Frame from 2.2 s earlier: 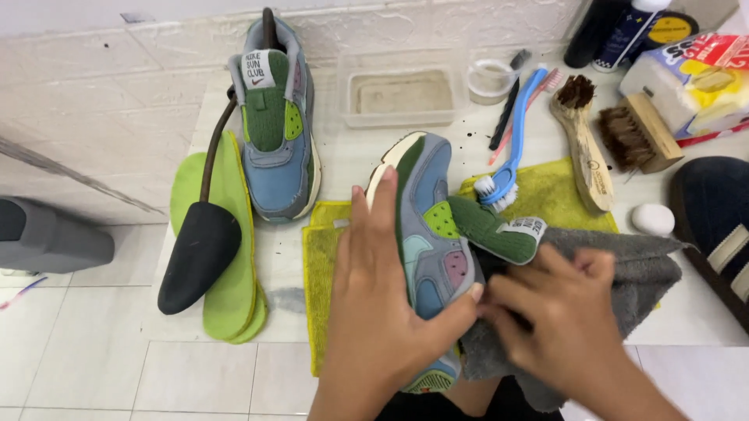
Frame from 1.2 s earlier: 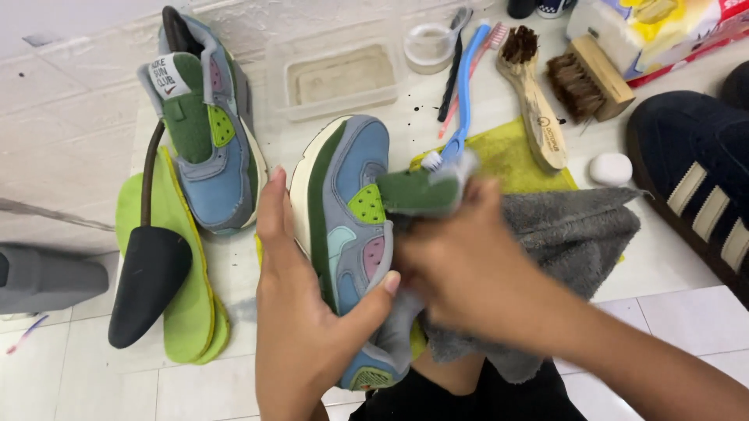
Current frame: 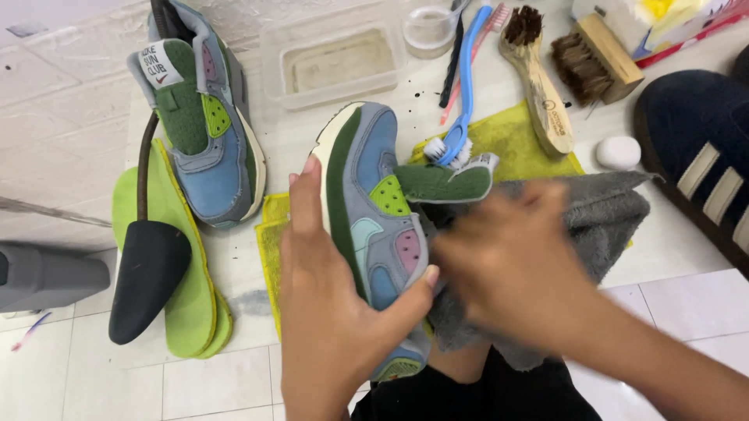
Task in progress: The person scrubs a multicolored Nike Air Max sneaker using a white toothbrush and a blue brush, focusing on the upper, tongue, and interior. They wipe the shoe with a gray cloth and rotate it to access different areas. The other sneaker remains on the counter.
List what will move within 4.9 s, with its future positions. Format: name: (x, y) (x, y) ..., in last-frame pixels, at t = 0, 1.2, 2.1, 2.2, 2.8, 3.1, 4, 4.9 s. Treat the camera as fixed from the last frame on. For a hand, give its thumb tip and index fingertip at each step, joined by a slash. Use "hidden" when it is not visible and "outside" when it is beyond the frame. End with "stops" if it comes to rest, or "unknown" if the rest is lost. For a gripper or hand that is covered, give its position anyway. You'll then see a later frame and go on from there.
blue and green Nike sneaker: (377, 234) (368, 239) (374, 233) (376, 237) (353, 239) (351, 244) (305, 248) (307, 259)
white toothbrush: hidden hidden hidden hidden (493, 270) (473, 282) (395, 311) (428, 280)
left hand: (426, 278)/(305, 168) (411, 272)/(285, 167) (411, 279)/(295, 168) (411, 280)/(296, 168) (370, 272)/(262, 170) (368, 273)/(262, 172) (267, 267)/(255, 208) (391, 341)/(252, 271)
right hand: (446, 271)/(457, 275) (466, 231)/(491, 241) (422, 297)/(432, 293) (434, 275)/(432, 272) (500, 267)/(500, 296) (483, 269)/(494, 303) (403, 297)/(416, 325) (451, 259)/(445, 276)

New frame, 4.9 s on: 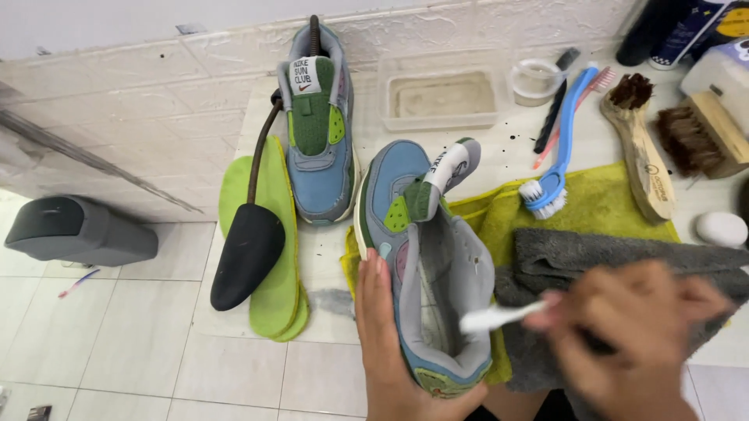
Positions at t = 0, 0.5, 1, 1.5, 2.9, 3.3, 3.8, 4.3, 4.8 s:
blue and green Nike sneaker: (424, 267) (443, 268) (419, 267) (446, 268) (425, 262) (435, 254) (435, 245) stops
white toothbrush: (529, 310) (507, 326) (585, 57) (581, 35) (493, 181) (508, 149) (503, 162) stops
left hand: (489, 361)/(377, 267) (507, 367)/(413, 265) (391, 297)/(352, 238) (390, 273)/(392, 248) (453, 186)/(462, 130) (459, 180)/(462, 126) (456, 178)/(459, 120) stops
right hand: (557, 295)/(548, 309) (557, 293)/(566, 324) (632, 76)/(617, 57) (617, 35)/(603, 19) (492, 165)/(510, 165) (493, 153)/(525, 160) (486, 164)/(515, 164) (487, 156)/(518, 166) (489, 160)/(521, 171)

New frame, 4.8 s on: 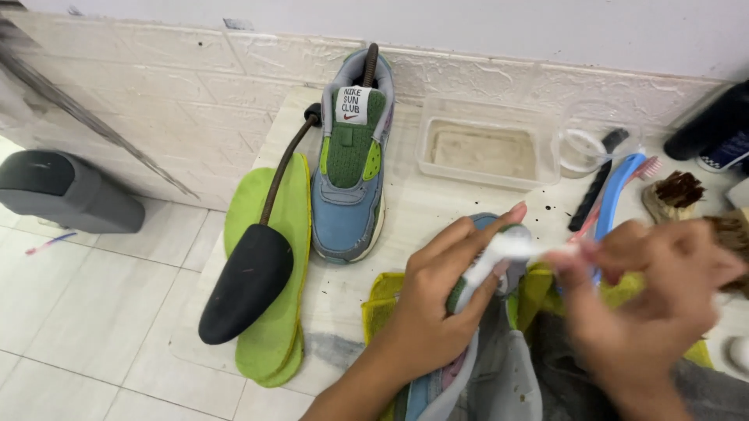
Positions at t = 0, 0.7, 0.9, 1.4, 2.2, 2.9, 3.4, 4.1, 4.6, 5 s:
blue and green Nike sneaker: (474, 333) (475, 340) (475, 337) (479, 342) (473, 339) (461, 334) (434, 350) outside stops
white toothbrush: (556, 249) (561, 246) (535, 261) (639, 238) (506, 272) (733, 149) (661, 95) (476, 393) outside (425, 375)
left hand: (503, 265)/(517, 205) (491, 266)/(511, 206) (486, 272)/(517, 208) (513, 268)/(517, 209) (497, 268)/(514, 215) (384, 341)/(388, 335) (344, 409)/(345, 352) outside/(426, 371) outside/(416, 362) outside/(418, 366)
right hand: (540, 248)/(573, 268) (538, 249)/(585, 274) (522, 257)/(580, 279) (642, 236)/(667, 250) (499, 258)/(557, 299) outside/(748, 147) (700, 125)/(684, 85) (485, 360)/(537, 376) (413, 353)/(452, 377) (431, 353)/(455, 381)

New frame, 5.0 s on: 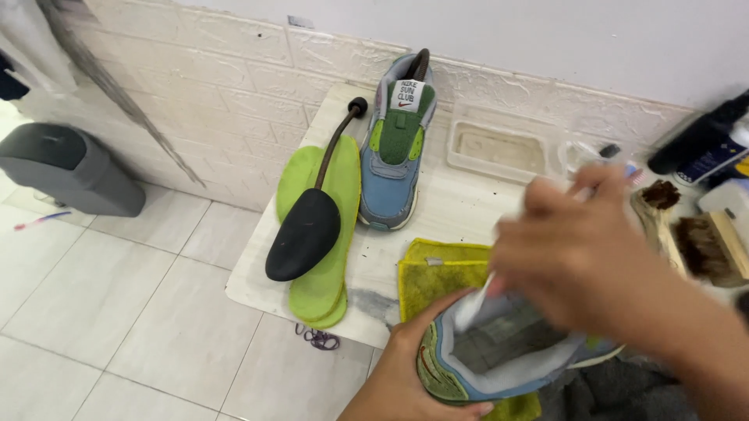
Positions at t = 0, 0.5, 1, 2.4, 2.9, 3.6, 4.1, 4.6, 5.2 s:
blue and green Nike sneaker: (506, 339) (503, 339) (520, 328) (503, 285) (514, 277) (481, 298) (498, 306) (504, 309) (494, 301)
white toothbrush: (487, 288) (496, 299) outside (637, 255) stops
blue long-handled brush: (630, 171) (630, 171) hidden outside (745, 78) (651, 201) outside outside outside
left hand: (494, 403)/(475, 288) (494, 402)/(473, 287) (485, 375)/(464, 287) (525, 374)/(535, 248) (487, 281)/(521, 221) (509, 336)/(454, 208) (537, 355)/(485, 222) (532, 355)/(503, 230) (517, 334)/(480, 211)
right hand: (487, 277)/(508, 296) (504, 259)/(536, 284) outside (691, 135)/(685, 132) (659, 126)/(656, 122) (625, 184)/(621, 154) outside/(521, 374) (546, 416)/(505, 353) (517, 393)/(502, 330)

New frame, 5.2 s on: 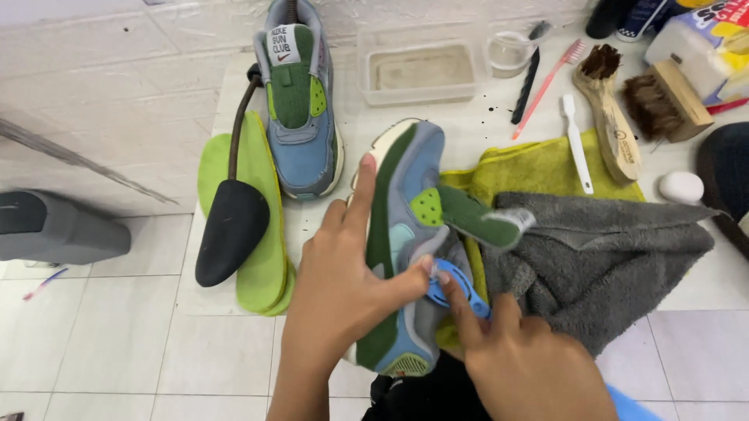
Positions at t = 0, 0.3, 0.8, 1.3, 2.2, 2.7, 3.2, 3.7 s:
blue and green Nike sneaker: (410, 243) (409, 245) (414, 245) (409, 239) (420, 245) (419, 249) (435, 247) (437, 247)
blue long-handled brush: (550, 357) (557, 358) (573, 336) (577, 324) (532, 38) (605, 287) (591, 277) (623, 340)
left hand: (437, 270)/(376, 153) (433, 265)/(382, 155) (432, 261)/(382, 154) (410, 246)/(374, 152) (452, 270)/(388, 156) (440, 261)/(384, 157) (454, 266)/(403, 159) (462, 263)/(404, 155)
right hand: (474, 320)/(447, 265) (492, 315)/(460, 258) (468, 290)/(463, 275) (466, 316)/(432, 263) (462, 58)/(466, 65) (597, 290)/(539, 246) (483, 290)/(467, 271) (527, 308)/(484, 258)

